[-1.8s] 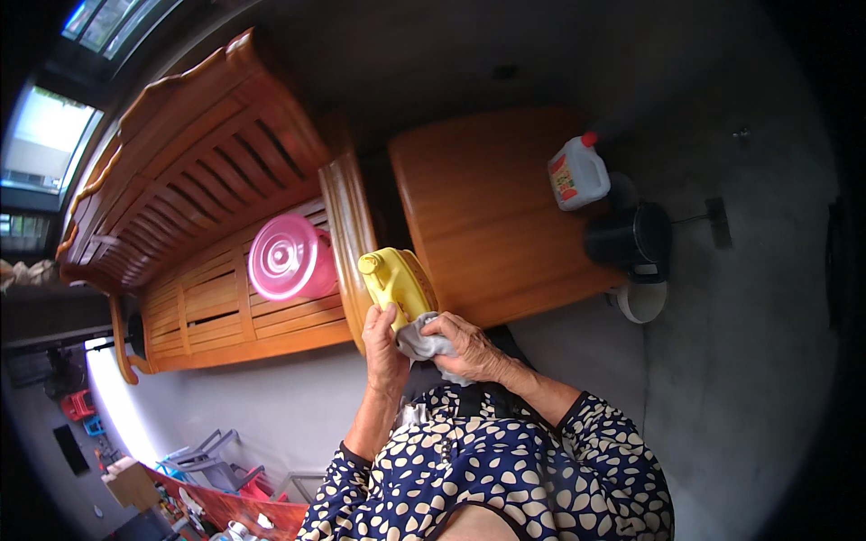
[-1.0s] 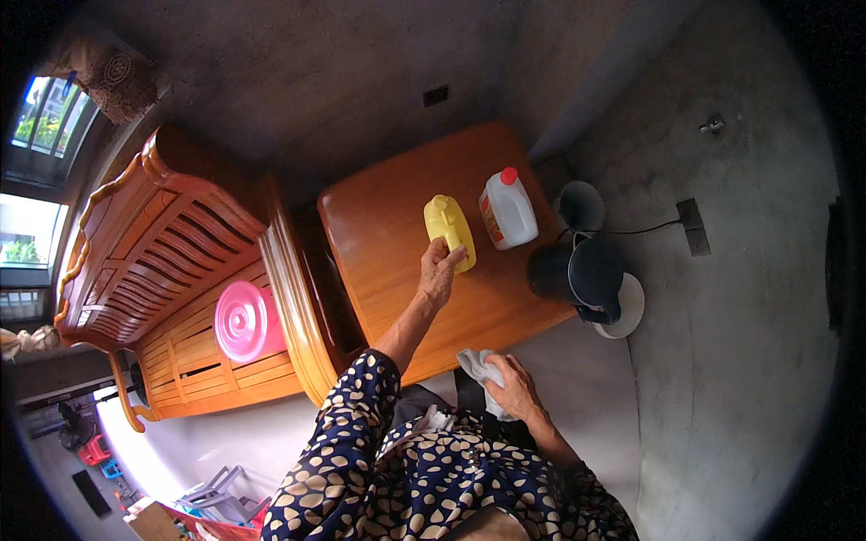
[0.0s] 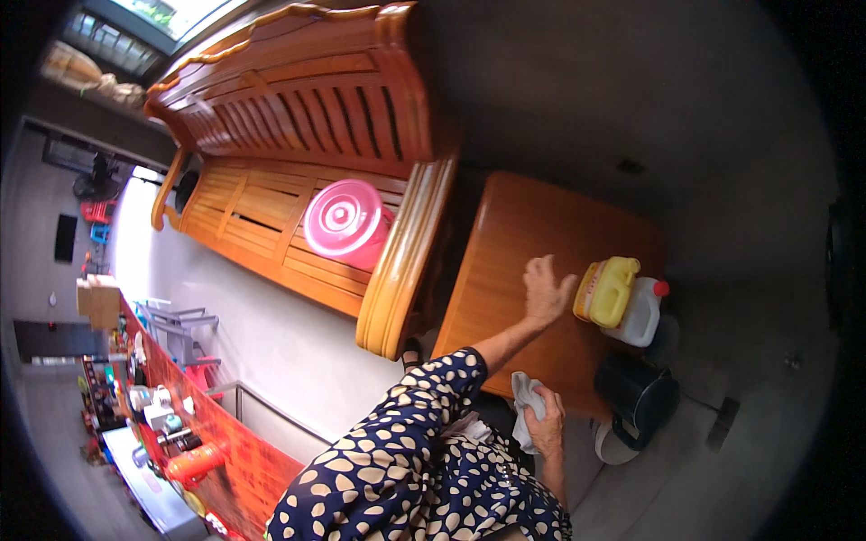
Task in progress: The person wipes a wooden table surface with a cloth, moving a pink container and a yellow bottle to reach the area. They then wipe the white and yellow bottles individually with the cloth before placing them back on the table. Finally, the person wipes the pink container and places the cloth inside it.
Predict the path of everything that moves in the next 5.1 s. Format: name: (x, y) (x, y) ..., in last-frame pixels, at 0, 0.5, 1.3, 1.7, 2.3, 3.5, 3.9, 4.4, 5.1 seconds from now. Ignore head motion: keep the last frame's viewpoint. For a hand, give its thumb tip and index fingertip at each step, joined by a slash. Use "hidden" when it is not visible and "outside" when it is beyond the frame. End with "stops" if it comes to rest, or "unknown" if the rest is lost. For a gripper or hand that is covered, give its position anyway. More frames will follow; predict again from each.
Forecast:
white cloth: (526, 404) (473, 387) (415, 401) (401, 391) (419, 385) (442, 373) (472, 290) (487, 272) (530, 364)
pink plastic bucket: (360, 234) (360, 234) (361, 227) (331, 233) (374, 244) (407, 228) (403, 225) (415, 231) (479, 291)
round pink lid: (342, 216) (342, 216) (347, 217) (315, 224) (355, 237) (393, 201) (387, 204) (402, 217) (462, 283)
left hand: (569, 278)/(547, 254) (365, 270)/(353, 278) (354, 249)/(353, 252) (319, 257)/(317, 257) (337, 263)/(339, 258) (365, 225)/(359, 230) (365, 231)/(359, 236) (377, 238)/(361, 234) (432, 298)/(417, 285)
right hand: (528, 408)/(537, 389) (477, 389)/(487, 368) (413, 410)/(426, 406) (401, 400)/(419, 392) (420, 394)/(440, 375) (448, 378)/(459, 361) (484, 273)/(485, 257) (481, 232)/(484, 241) (535, 320)/(542, 327)

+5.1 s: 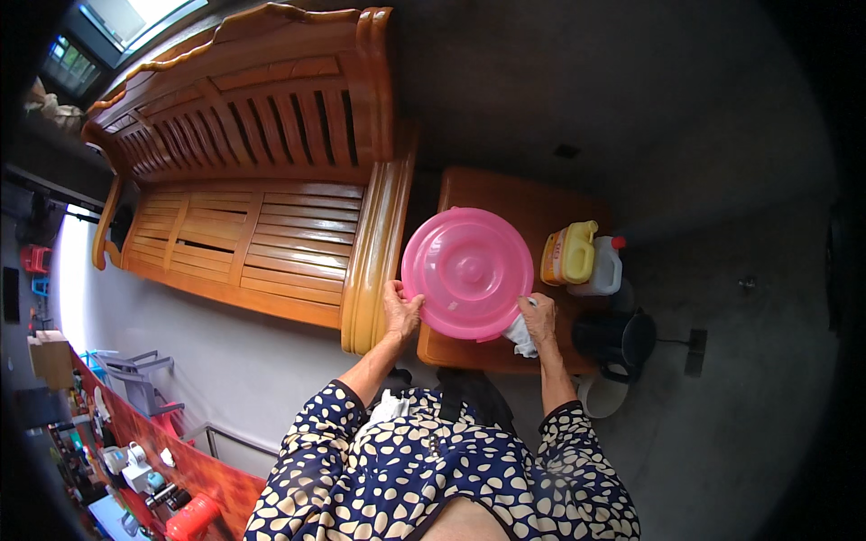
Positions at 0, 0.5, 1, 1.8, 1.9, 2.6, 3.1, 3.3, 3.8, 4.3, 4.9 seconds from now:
white cloth: (521, 334) (526, 335) (532, 347) (371, 335) (366, 339) (318, 369) (338, 330) (345, 310) (320, 368) (350, 348) (354, 356)
round pink lid: (467, 272) (469, 272) (456, 288) (385, 328) (381, 333) (353, 348) (355, 348) (356, 353) (358, 355) (363, 372) (359, 374)
left hand: (422, 294)/(406, 284) (425, 300)/(406, 289) (411, 295)/(416, 288) (356, 355)/(354, 331) (352, 357)/(349, 332) (329, 379)/(320, 346) (348, 376)/(335, 337) (349, 379)/(335, 340) (340, 389)/(333, 357) (345, 394)/(334, 358) (343, 397)/(333, 361)
right hand: (519, 296)/(523, 302) (523, 296)/(530, 303) (538, 312)/(536, 316) (370, 362)/(363, 341) (366, 365)/(357, 344) (322, 382)/(308, 366) (334, 329)/(326, 311) (335, 317)/(338, 285) (322, 389)/(313, 380) (344, 342)/(344, 319) (352, 354)/(346, 337)

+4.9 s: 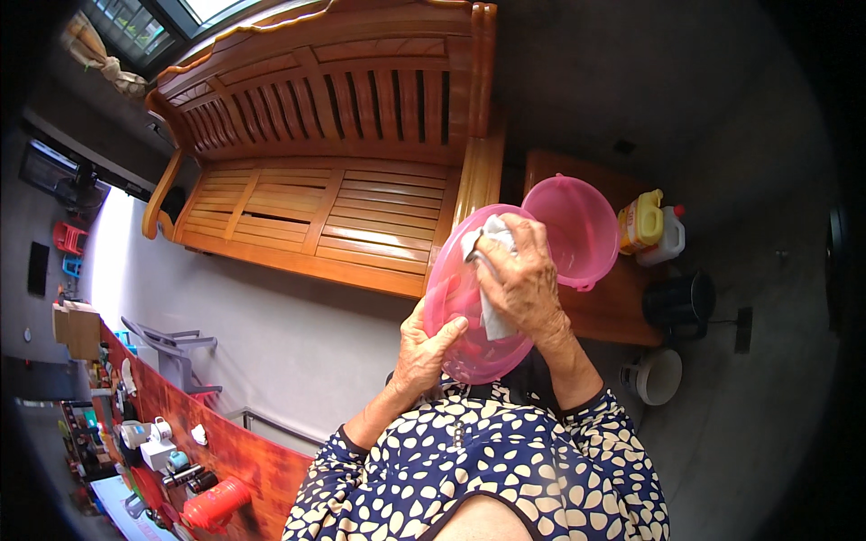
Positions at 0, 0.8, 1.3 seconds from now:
white cloth: (489, 264) (470, 274) (451, 250)
left hand: (465, 319)/(454, 281) (436, 317)/(437, 275) (437, 309)/(436, 268)
right hand: (485, 263)/(483, 239) (466, 287)/(461, 258) (450, 280)/(441, 255)

